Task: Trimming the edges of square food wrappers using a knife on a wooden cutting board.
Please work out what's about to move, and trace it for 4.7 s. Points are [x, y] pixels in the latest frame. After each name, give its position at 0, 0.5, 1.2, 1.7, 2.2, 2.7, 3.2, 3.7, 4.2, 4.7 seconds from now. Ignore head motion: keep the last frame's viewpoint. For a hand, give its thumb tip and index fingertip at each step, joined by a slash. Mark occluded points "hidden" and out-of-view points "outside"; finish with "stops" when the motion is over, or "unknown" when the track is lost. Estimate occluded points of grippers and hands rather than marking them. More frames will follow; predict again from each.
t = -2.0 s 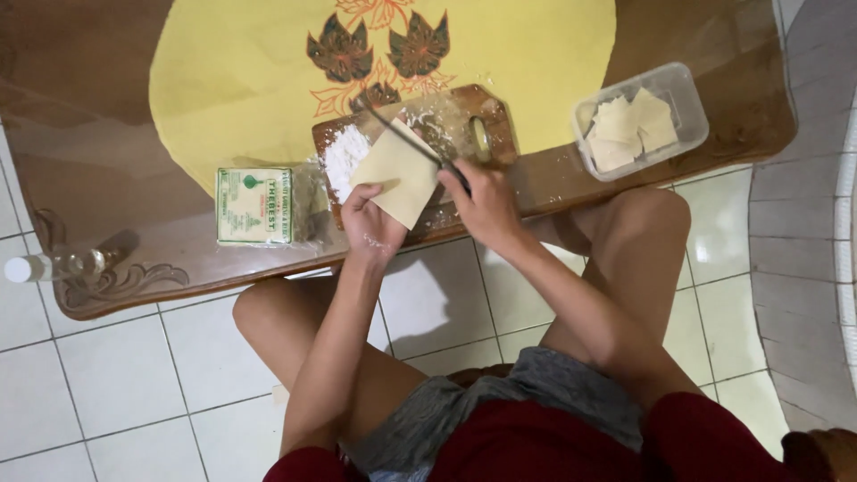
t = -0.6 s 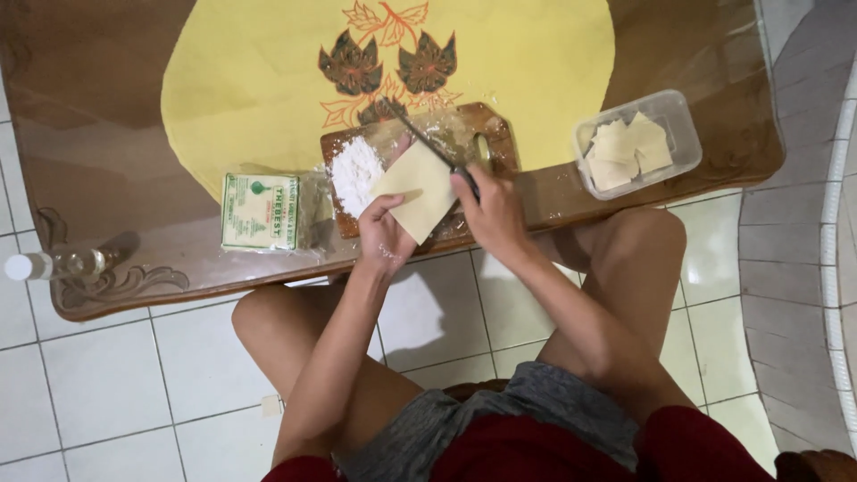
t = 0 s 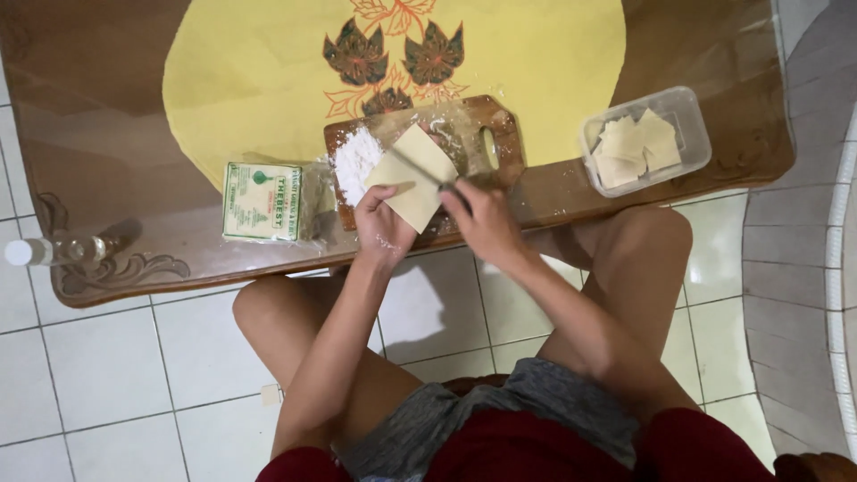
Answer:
black-handled kitchen knife: [434, 178] [436, 169] [433, 171] [452, 133] [573, 74] [403, 244] [429, 172] [499, 117] [515, 88] [487, 141]
pale yellow square food wrapper: [412, 178] [405, 177] [409, 174] [404, 173] [469, 152] [448, 178] [402, 158] [424, 152] [444, 169] [414, 167]
left hand: [397, 184]/[410, 159] [388, 174]/[402, 147] [394, 174]/[407, 144] [384, 168]/[396, 135] [406, 180]/[421, 133] [402, 164]/[471, 156] [367, 151]/[401, 138] [404, 157]/[422, 153] [411, 180]/[436, 160] [391, 159]/[418, 152]
right hand: [437, 195]/[449, 213] [443, 186]/[451, 204] [440, 189]/[450, 199] [468, 171]/[466, 188] [500, 127]/[525, 130] [438, 220]/[447, 225] [456, 192]/[450, 214] [452, 180]/[474, 172] [475, 155]/[494, 140] [488, 157]/[484, 165]

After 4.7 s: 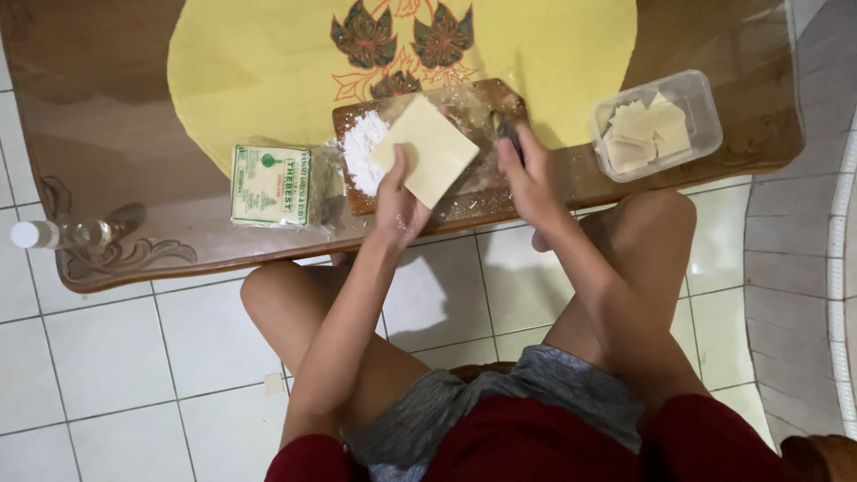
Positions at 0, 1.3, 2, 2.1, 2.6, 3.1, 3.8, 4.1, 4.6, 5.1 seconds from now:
black-handled kitchen knife: [501, 123] [444, 136] [435, 161] [447, 147] [443, 152] [444, 145] [432, 155] [482, 109] [526, 77] [505, 92]
pale yellow square food wrapper: [426, 150] [407, 140] [407, 144] [408, 143] [406, 149] [410, 139] [408, 141] [417, 139] [455, 144] [439, 150]
left hand: [403, 141]/[430, 135] [368, 135]/[409, 121] [375, 123]/[417, 109] [375, 121]/[417, 113] [377, 131]/[415, 121] [384, 134]/[418, 127] [381, 136]/[414, 125] [397, 134]/[427, 126] [379, 140]/[431, 118] [421, 144]/[439, 145]
right hand: [502, 139]/[496, 148] [461, 159]/[470, 162] [456, 181]/[460, 190] [463, 167]/[471, 173] [460, 175]/[465, 176] [461, 167]/[468, 173] [455, 174]/[458, 179] [494, 144]/[482, 157] [486, 146]/[499, 132] [471, 161]/[485, 141]

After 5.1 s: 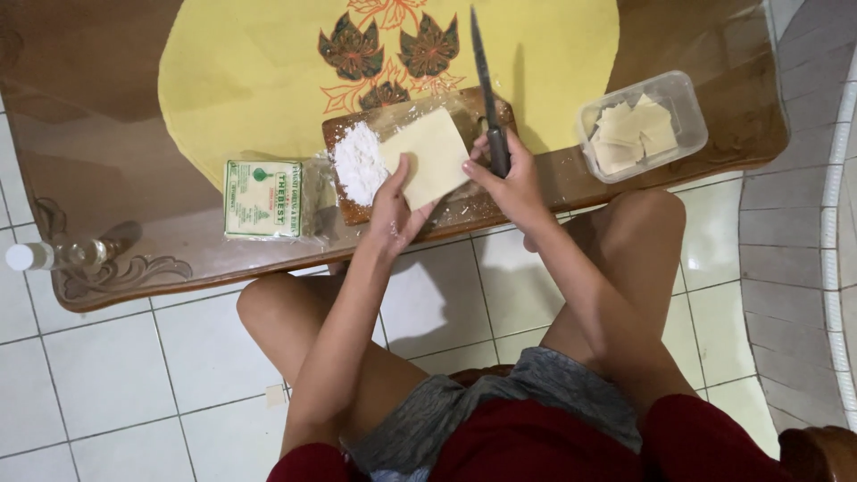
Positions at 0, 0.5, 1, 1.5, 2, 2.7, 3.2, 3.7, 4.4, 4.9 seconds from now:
black-handled kitchen knife: [489, 99] [495, 90] [530, 78] [423, 180] [424, 173] [436, 161] [478, 106] [534, 70] [428, 157] [420, 169]
pale yellow square food wrapper: [427, 158] [428, 158] [463, 184] [394, 154] [395, 156] [401, 160] [422, 163] [453, 172] [396, 142] [398, 145]
left hand: [409, 153]/[428, 152] [411, 156]/[428, 143] [432, 160]/[473, 157] [360, 128]/[402, 119] [358, 138]/[404, 119] [372, 154]/[408, 138] [402, 152]/[427, 148] [415, 159]/[443, 148] [351, 141]/[385, 123] [354, 144]/[391, 126]
right hand: [459, 168]/[472, 147] [462, 167]/[484, 148] [481, 142]/[509, 129] [446, 198]/[448, 207] [439, 187]/[447, 199] [455, 177]/[456, 188] [464, 160]/[469, 155] [487, 137]/[504, 121] [450, 191]/[447, 183] [440, 198]/[443, 196]

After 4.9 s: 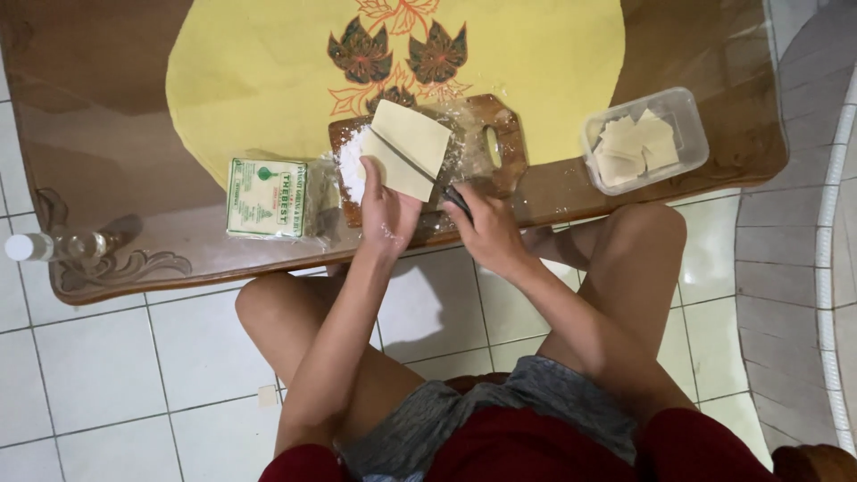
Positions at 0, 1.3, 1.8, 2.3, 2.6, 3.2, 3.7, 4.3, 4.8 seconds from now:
black-handled kitchen knife: [426, 174] [423, 178] [433, 154] [434, 157] [436, 161] [433, 166] [432, 166] [440, 157] [439, 160]
left hand: [362, 147]/[400, 131] [374, 138]/[416, 134] [375, 144]/[413, 140] [375, 150]/[414, 145] [372, 149]/[412, 139] [377, 150]/[417, 141] stops
right hand: [445, 204]/[448, 202] [442, 208]/[446, 196] [448, 183]/[453, 170] [452, 179]/[452, 175] [453, 180]/[453, 173] [452, 185]/[450, 180] [448, 190]/[450, 182] [459, 179]/[457, 187] [466, 184]/[461, 180]

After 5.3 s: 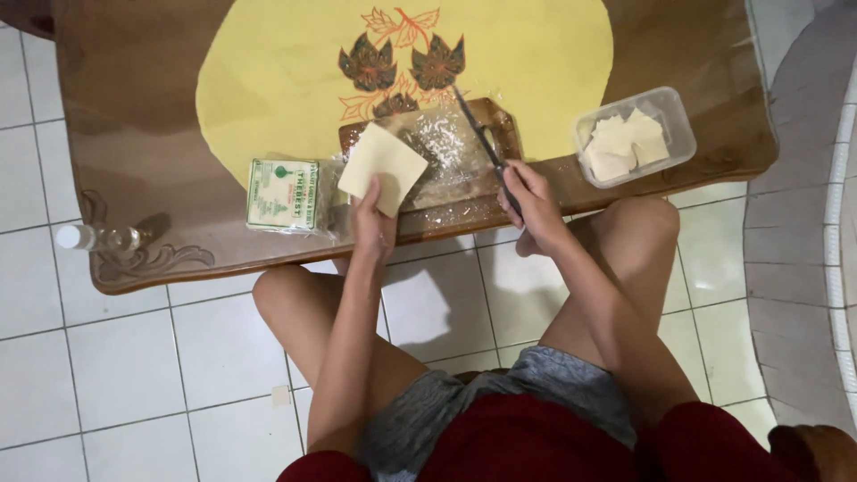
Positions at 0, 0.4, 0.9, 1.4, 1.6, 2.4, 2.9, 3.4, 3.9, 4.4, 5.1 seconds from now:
black-handled kitchen knife: [490, 155] [493, 165] [457, 174] [453, 180] [480, 153] [468, 155] [449, 167] [459, 193] [486, 185] [453, 190] [451, 187]
pale yellow square food wrapper: [383, 169] [367, 189] [355, 158] [344, 153] [332, 155] [333, 154] [334, 155] [332, 156] [332, 153] [334, 157] [328, 159]
left hand: [374, 176]/[370, 169] [346, 184]/[355, 180] [323, 165]/[335, 152] [292, 146]/[324, 126] [300, 163]/[315, 119] [292, 156]/[316, 121] [289, 161]/[316, 122] [289, 165]/[313, 125] [286, 163]/[312, 123] [291, 166]/[318, 126] [290, 166]/[310, 127]
right hand: [506, 170]/[490, 168] [503, 197]/[496, 166] [478, 208]/[465, 179] [470, 206]/[458, 180] [491, 188]/[482, 159] [481, 186]/[472, 160] [457, 196]/[449, 168] [476, 229]/[467, 200] [496, 225]/[493, 188] [467, 232]/[459, 200] [467, 223]/[457, 192]

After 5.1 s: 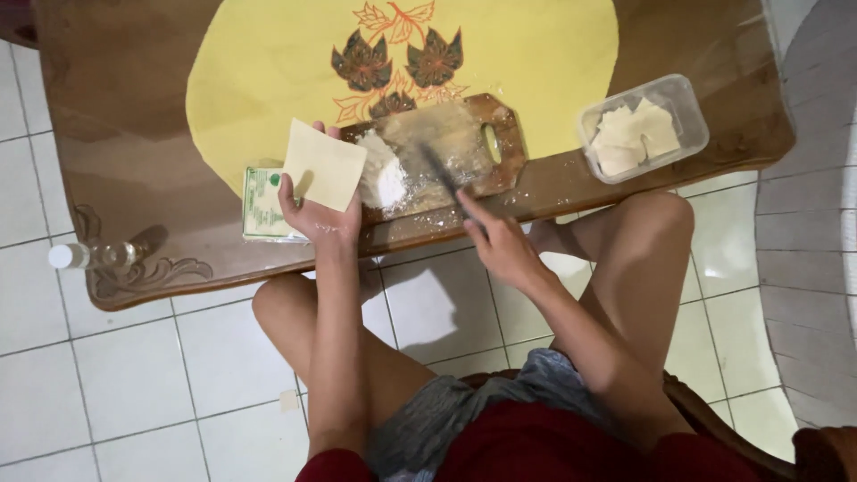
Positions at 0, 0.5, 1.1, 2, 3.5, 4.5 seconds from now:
black-handled kitchen knife: [453, 191] [490, 195] [487, 208] [467, 199] [419, 202] [416, 182]
pale yellow square food wrapper: [324, 166] [318, 170] [301, 168] [297, 171] [302, 167] [309, 168]
left hand: [285, 176]/[304, 134] [279, 181]/[298, 135] [260, 181]/[280, 132] [261, 182]/[279, 136] [264, 179]/[282, 135] [276, 173]/[293, 129]
right hand: [471, 228]/[459, 196] [502, 233]/[491, 197] [499, 247]/[491, 214] [468, 240]/[473, 205] [433, 249]/[428, 217] [424, 226]/[422, 196]

